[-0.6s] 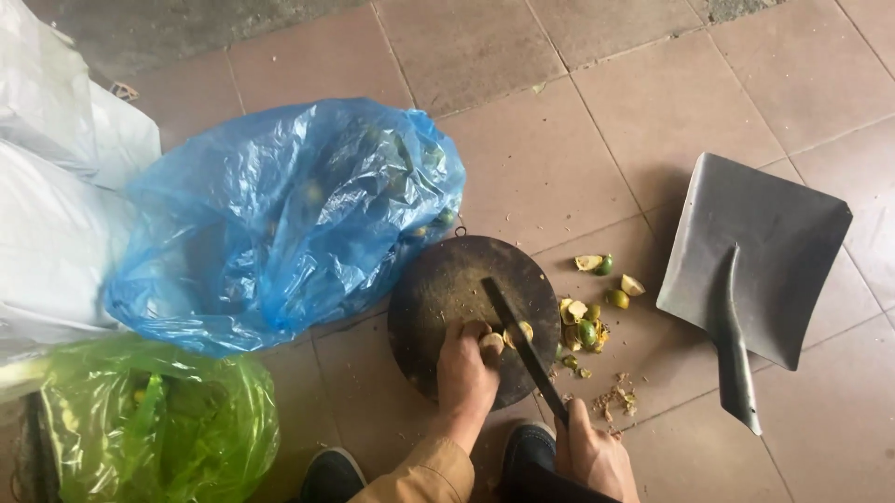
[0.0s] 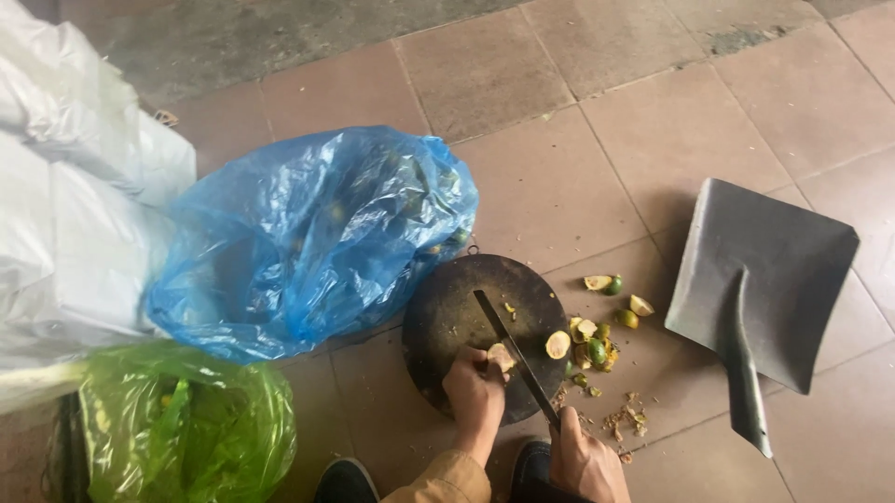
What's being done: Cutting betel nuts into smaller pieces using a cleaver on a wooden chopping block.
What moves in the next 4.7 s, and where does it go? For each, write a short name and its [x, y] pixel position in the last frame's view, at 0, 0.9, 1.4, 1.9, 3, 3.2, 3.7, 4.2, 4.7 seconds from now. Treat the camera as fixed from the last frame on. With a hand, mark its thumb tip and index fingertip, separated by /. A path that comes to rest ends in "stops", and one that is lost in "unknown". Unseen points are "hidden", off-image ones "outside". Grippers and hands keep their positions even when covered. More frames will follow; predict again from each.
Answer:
dark steel cleaver: [519, 363] [521, 370] [511, 360] [511, 349] [514, 359] [514, 364] [515, 365] [509, 371] [507, 343]
left hand: [495, 360]/[490, 361] [496, 357]/[493, 365] [494, 352]/[492, 367] [467, 381]/[456, 369] [497, 354]/[494, 354] [496, 359]/[493, 356] [492, 377]/[493, 354] [489, 365]/[493, 352] [487, 366]/[483, 360]
right hand: [552, 432]/[563, 433] [553, 441]/[563, 440] [550, 432]/[556, 419] [545, 419]/[555, 405] [562, 437]/[564, 431] [566, 449]/[565, 439] [564, 452]/[564, 441] [544, 469]/[561, 442] [559, 428]/[551, 402]

